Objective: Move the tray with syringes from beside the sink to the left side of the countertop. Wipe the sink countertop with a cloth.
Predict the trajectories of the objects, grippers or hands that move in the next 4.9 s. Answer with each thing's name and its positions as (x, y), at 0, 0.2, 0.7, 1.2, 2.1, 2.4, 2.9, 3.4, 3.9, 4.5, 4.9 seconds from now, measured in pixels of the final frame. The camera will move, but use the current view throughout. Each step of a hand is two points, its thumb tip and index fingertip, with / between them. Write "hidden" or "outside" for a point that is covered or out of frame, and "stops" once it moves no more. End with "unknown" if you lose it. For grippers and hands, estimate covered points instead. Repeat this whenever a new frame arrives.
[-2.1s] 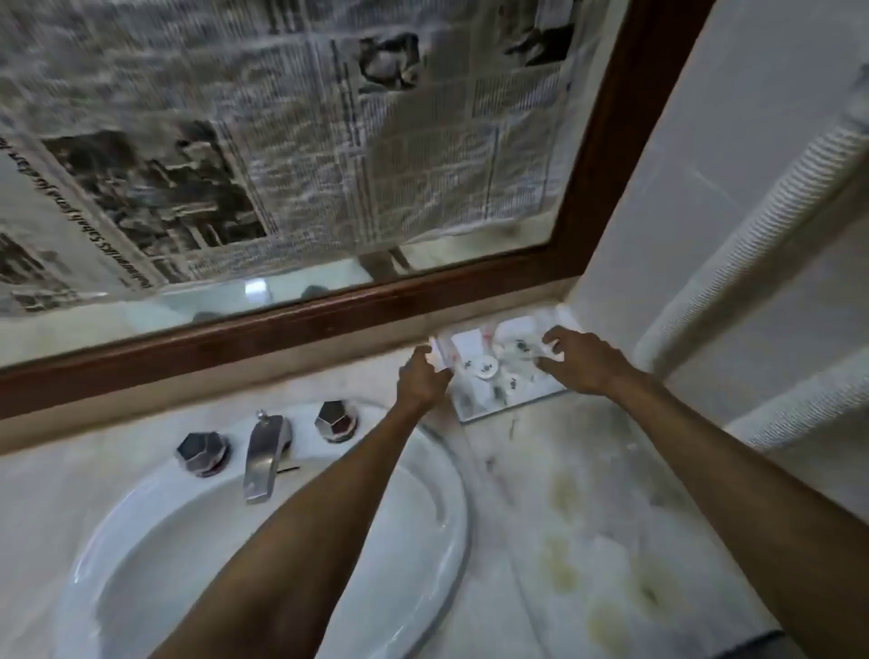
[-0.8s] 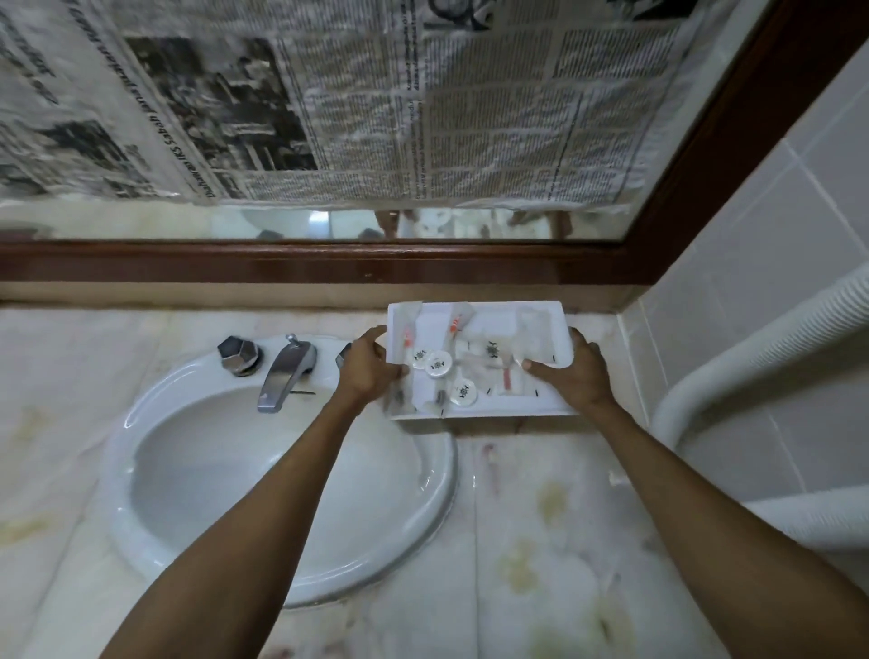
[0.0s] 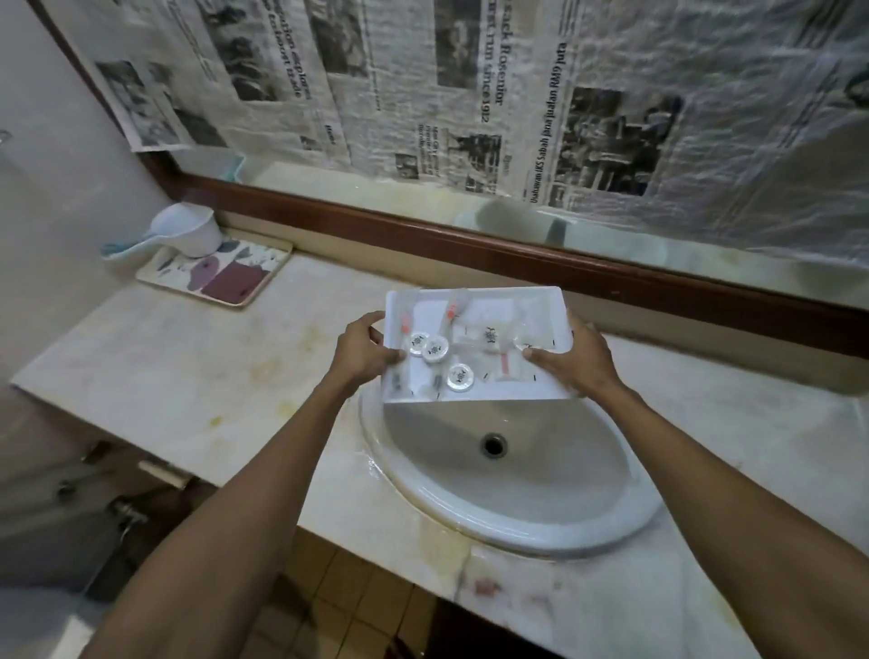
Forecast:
white tray with syringes: (477, 344) (401, 346) (242, 364) (148, 369) (121, 356) (115, 349) (108, 341) stops
pink cloth: (235, 283) (235, 283) (235, 283) (235, 283) (235, 283) (235, 283) (235, 283) (235, 283) (240, 280) (273, 240) (312, 289)
left hand: (403, 358)/(385, 316) (317, 367)/(300, 324) (144, 400)/(116, 369) (57, 397)/(34, 381) (42, 373)/(37, 374) (44, 371)/(38, 373) (49, 342)/(41, 339) (204, 266)/(202, 266) (229, 266)/(231, 268) (278, 227)/(283, 213) (305, 275)/(301, 263)
right hand: (522, 351)/(548, 314) (432, 350)/(463, 316) (250, 352)/(290, 310) (141, 336)/(184, 324) (140, 348)/(148, 297) (142, 333)/(148, 292) (139, 323)/(146, 294) (265, 273)/(287, 264) (283, 277)/(307, 267) (339, 279)/(361, 273) (380, 298)/(403, 294)

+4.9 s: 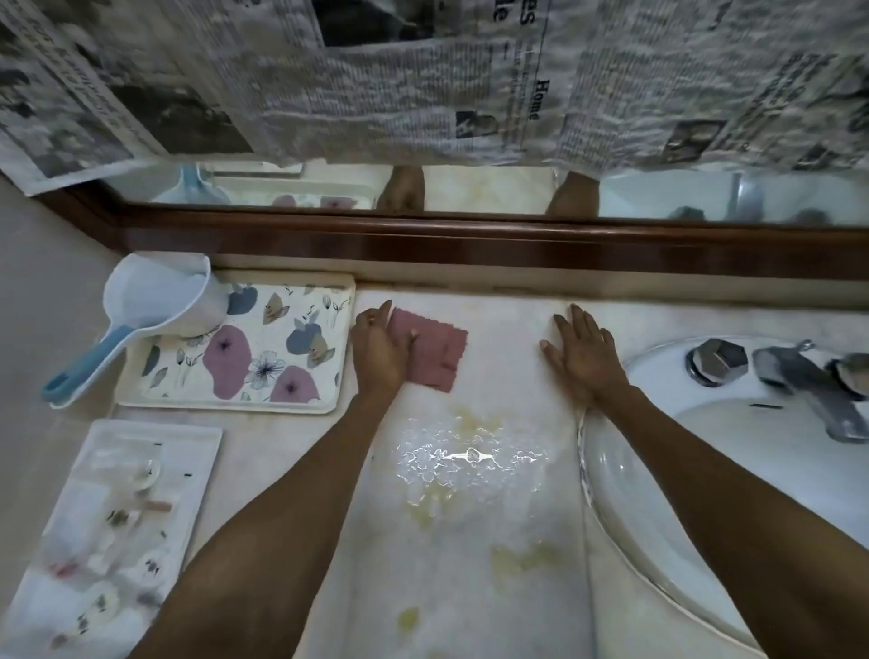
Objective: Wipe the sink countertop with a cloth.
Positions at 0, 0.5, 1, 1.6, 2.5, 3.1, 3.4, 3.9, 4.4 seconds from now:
pink cloth: (425, 349) (422, 348) (464, 352) (499, 408) (480, 389) (399, 421) (372, 494) (340, 526) (305, 603)
left hand: (411, 332)/(389, 311) (435, 350)/(423, 316) (482, 367)/(489, 333) (513, 423)/(527, 393) (514, 398)/(504, 364) (426, 426)/(419, 388) (389, 514)/(401, 472) (358, 549)/(367, 501) (323, 633)/(331, 579)
right hand: (545, 342)/(560, 321) (555, 353)/(563, 323) (566, 346)/(570, 328) (593, 340)/(585, 331) (590, 368)/(585, 358) (521, 408)/(539, 379) (503, 430)/(518, 397) (485, 460)/(504, 425) (398, 479)/(417, 443)

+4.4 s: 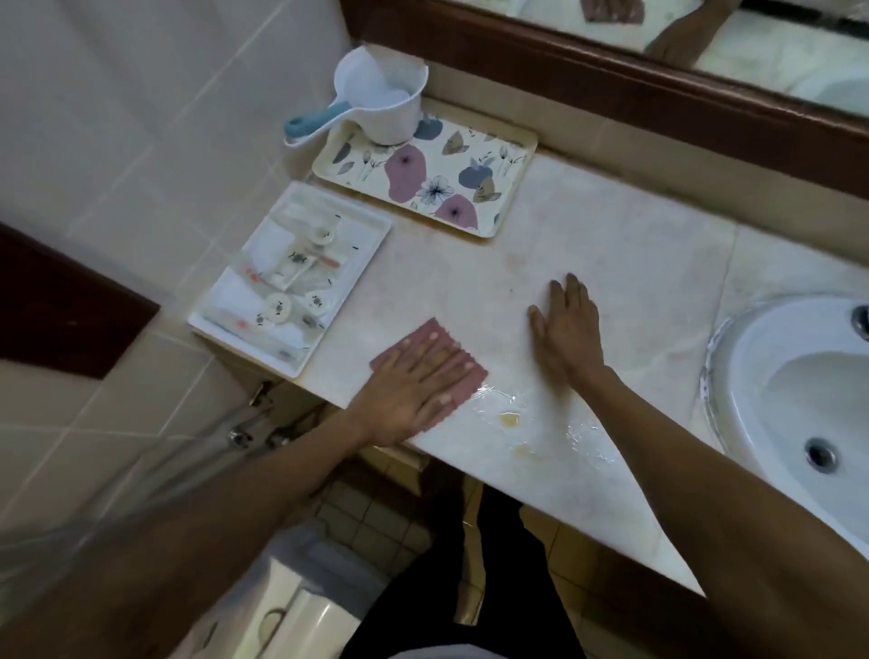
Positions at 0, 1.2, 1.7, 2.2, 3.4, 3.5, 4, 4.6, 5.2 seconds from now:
pink cloth: (429, 372) (433, 404) (505, 411) (518, 428) (599, 400) (662, 445) (546, 412) (575, 476) (694, 496)
left hand: (444, 393)/(461, 358) (462, 435)/(472, 389) (532, 435)/(539, 396) (556, 443)/(545, 399) (634, 419)/(617, 381) (695, 477)/(691, 434) (578, 425)/(570, 382) (593, 507)/(612, 467) (733, 531)/(735, 482)
right hand: (536, 309)/(557, 291) (517, 338)/(523, 309) (578, 381)/(582, 359) (617, 437)/(620, 403) (780, 485)/(789, 472) (779, 485)/(791, 472) (782, 485)/(787, 471) (782, 486)/(787, 471) (786, 482)/(784, 463)

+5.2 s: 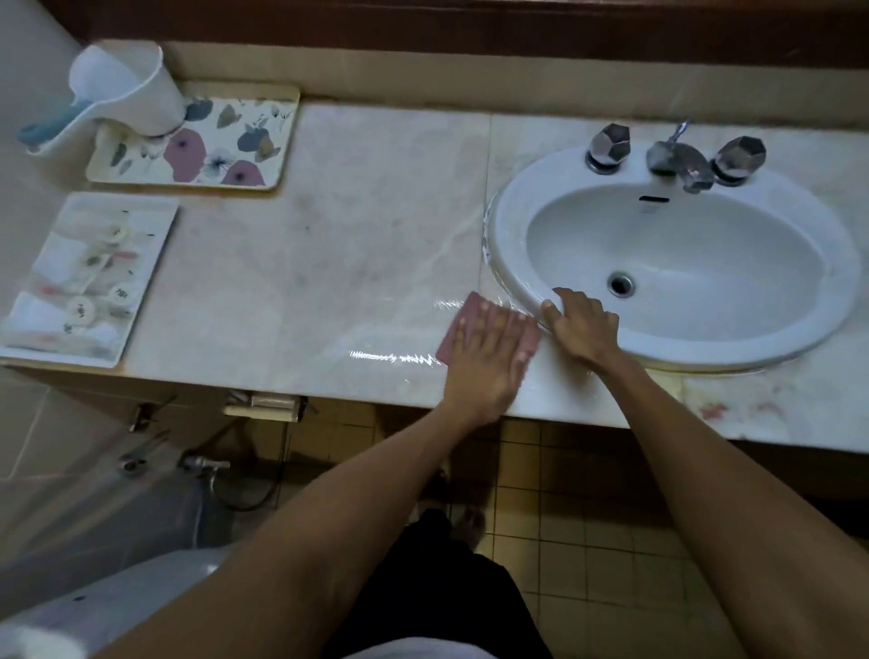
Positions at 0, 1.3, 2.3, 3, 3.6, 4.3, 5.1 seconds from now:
pink cloth: (487, 340) (471, 368) (752, 420) (735, 417) outside outside outside
left hand: (519, 354)/(515, 316) (504, 372)/(482, 336) (800, 414)/(747, 381) (770, 434)/(755, 386) outside outside outside
right hand: (548, 301)/(557, 290) (568, 332)/(560, 310) outside outside/(864, 388) outside outside outside

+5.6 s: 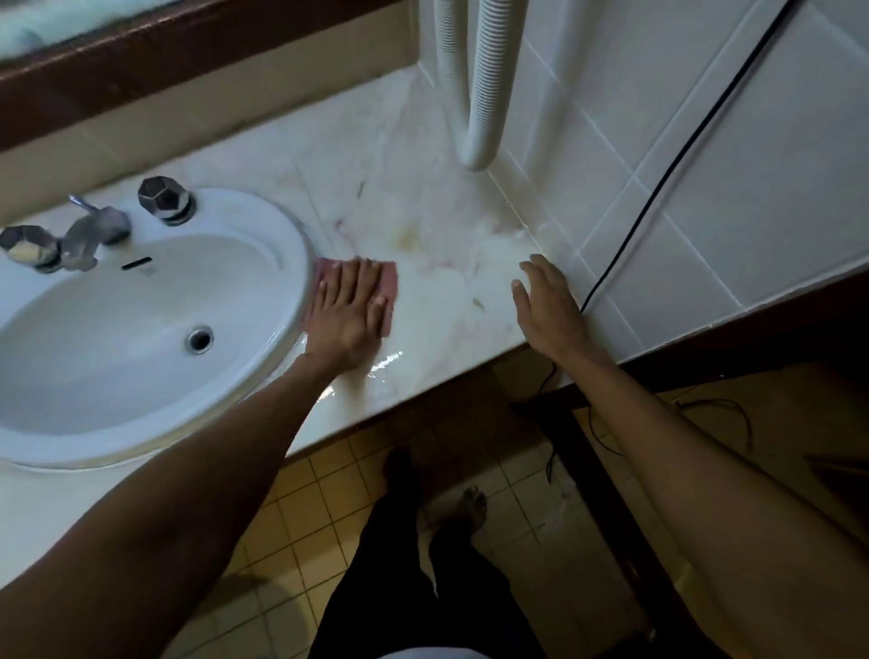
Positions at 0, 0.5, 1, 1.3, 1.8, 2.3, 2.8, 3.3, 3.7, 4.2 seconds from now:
pink cloth: (353, 296) (460, 274) (471, 218) (452, 274) (485, 308) (406, 270) (364, 196) (298, 142) (393, 84) (331, 110)
left hand: (377, 301)/(370, 266) (485, 303)/(493, 263) (499, 228)/(500, 198) (469, 301)/(490, 269) (511, 340)/(520, 302) (435, 281)/(427, 247) (386, 210)/(388, 180) (324, 134)/(306, 111) (415, 82)/(413, 60) (339, 107)/(345, 83)
right hand: (518, 287)/(525, 272) (530, 279)/(537, 266) (530, 287)/(538, 278) (542, 278)/(543, 270) (546, 276)/(547, 273) (498, 254)/(500, 251) (441, 197)/(452, 191) (401, 136)/(421, 125) (408, 132)/(420, 119) (409, 133)/(419, 120)

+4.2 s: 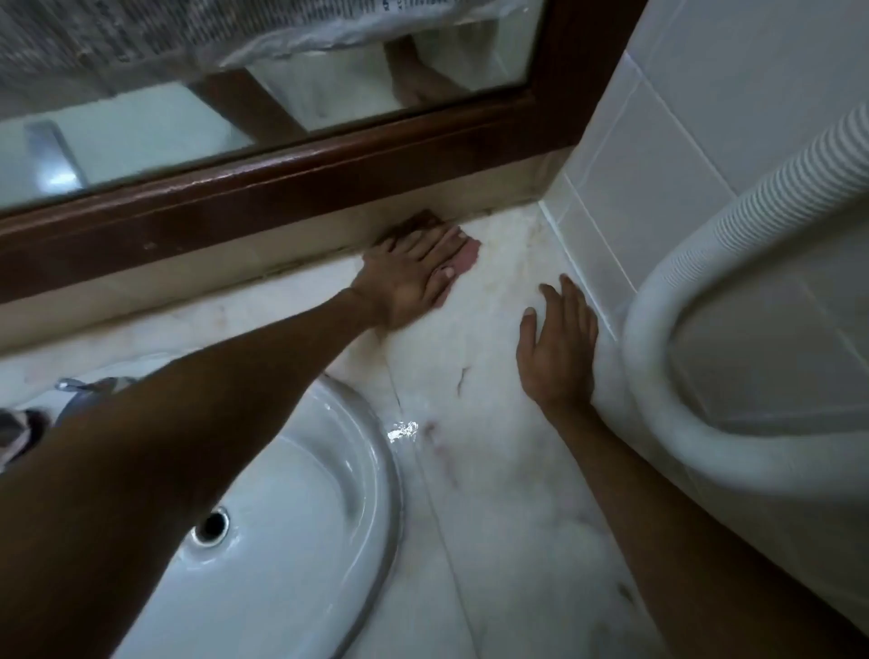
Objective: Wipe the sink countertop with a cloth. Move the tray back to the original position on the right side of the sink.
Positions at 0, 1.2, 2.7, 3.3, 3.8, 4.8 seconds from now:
pink cloth: (432, 262) outside outside outside outside outside
left hand: (447, 264)/(455, 228) outside outside outside outside outside
right hand: (537, 312)/(547, 291) outside/(254, 631) outside outside outside outside

